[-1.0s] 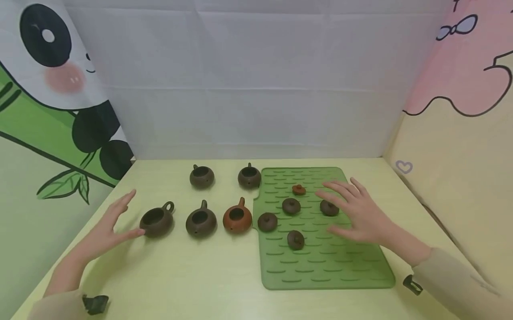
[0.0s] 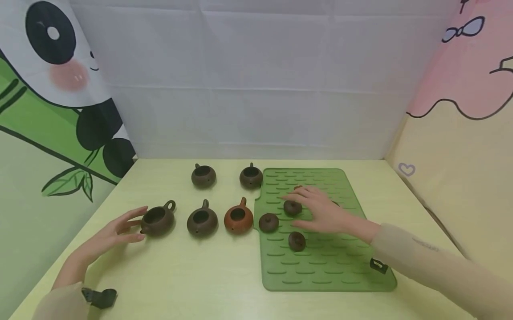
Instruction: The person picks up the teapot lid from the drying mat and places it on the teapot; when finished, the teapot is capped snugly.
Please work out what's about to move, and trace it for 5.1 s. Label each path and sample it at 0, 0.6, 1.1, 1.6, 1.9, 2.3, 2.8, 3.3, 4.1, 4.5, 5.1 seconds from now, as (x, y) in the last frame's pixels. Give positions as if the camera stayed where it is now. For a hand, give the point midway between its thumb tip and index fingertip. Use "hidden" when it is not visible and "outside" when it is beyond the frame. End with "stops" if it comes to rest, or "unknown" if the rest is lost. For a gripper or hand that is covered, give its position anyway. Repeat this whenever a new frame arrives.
dark brown teapot lid: (269, 223) (269, 223) (268, 223) (267, 222) (262, 200) (226, 186) (177, 201) (159, 207) (154, 213) stops
right hand: (279, 210) (263, 212) (260, 217) (260, 215) (254, 197) (219, 184) (170, 197) (155, 201) (147, 207) stops

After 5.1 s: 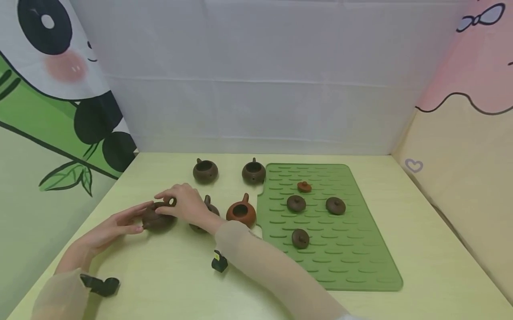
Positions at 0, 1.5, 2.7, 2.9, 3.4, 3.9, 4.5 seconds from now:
dark brown teapot lid: (300, 238) (300, 238) (299, 238) (300, 238) (293, 232) (270, 214) (227, 196)
left hand: (142, 214) (175, 201) (191, 214) stops
right hand: (150, 204) (265, 207) (295, 237) (295, 237) (288, 230) (266, 212) (224, 194)

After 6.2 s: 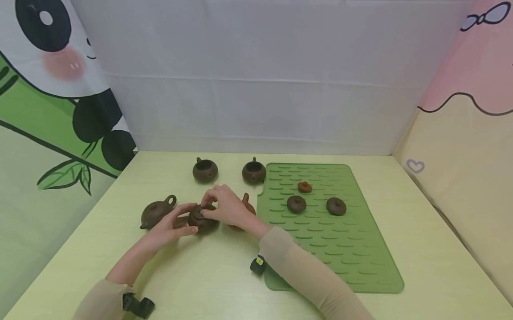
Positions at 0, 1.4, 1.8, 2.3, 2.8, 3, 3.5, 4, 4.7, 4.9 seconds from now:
left hand: (190, 215) (208, 198) (225, 205) (230, 206) (230, 210) stops
right hand: (197, 209) (240, 182) (268, 169) (292, 171) (300, 177) (301, 176) (299, 173) (298, 180) (297, 183) (296, 184)

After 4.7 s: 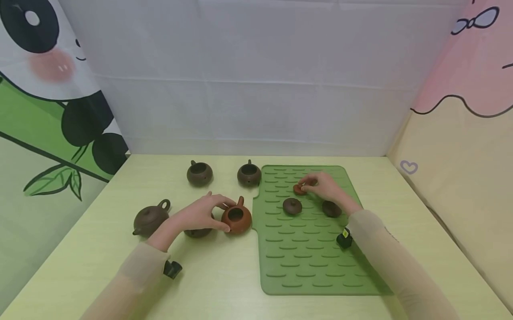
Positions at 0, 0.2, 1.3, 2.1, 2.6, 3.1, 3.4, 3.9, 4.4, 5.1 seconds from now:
red clay teapot lid: (300, 189) (300, 189) (282, 177) (245, 189) (236, 206) (235, 213) stops
left hand: (226, 216) (226, 216) (221, 211) (222, 214) (223, 213) (222, 213) (222, 213) (205, 180) (191, 154) (190, 167)
right hand: (293, 186) (292, 186) (275, 175) (240, 187) (230, 203) (228, 211) stops

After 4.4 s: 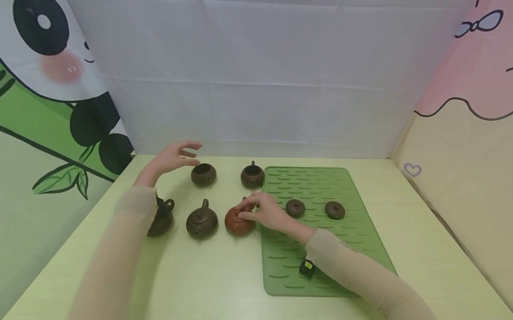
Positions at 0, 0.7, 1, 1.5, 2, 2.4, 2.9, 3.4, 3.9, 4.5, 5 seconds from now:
dark brown teapot lid: (295, 208) (295, 208) (295, 208) (295, 208) (295, 208) (295, 207) (292, 201) (248, 164) (210, 152) (201, 161) (201, 167)
left hand: (195, 155) (194, 168) (193, 169) stops
right hand: (230, 213) (231, 212) (231, 213) (246, 198) (278, 190) (289, 203) (285, 197) (241, 162) (206, 149) (195, 157) (195, 164)

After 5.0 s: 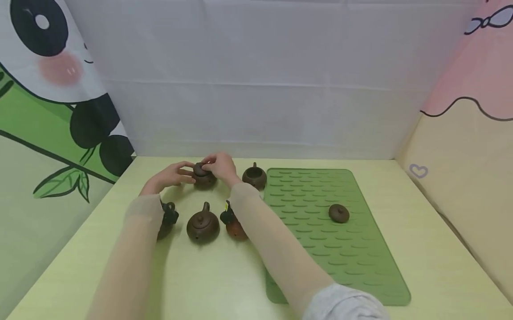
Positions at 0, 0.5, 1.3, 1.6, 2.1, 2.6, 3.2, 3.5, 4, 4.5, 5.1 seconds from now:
dark brown teapot lid: (339, 213) (339, 213) (339, 213) (339, 213) (339, 213) (339, 213) (339, 213) (339, 212) (336, 208) (287, 171) (256, 166)
left hand: (190, 173) (191, 173) (195, 156) (225, 149) (246, 162) (241, 170) (247, 168) (245, 171) (243, 174) stops
right hand: (196, 166) (197, 167) (217, 146) (246, 138) (297, 156) (323, 191) (334, 208) (335, 209) (329, 203) (282, 169) (251, 162)

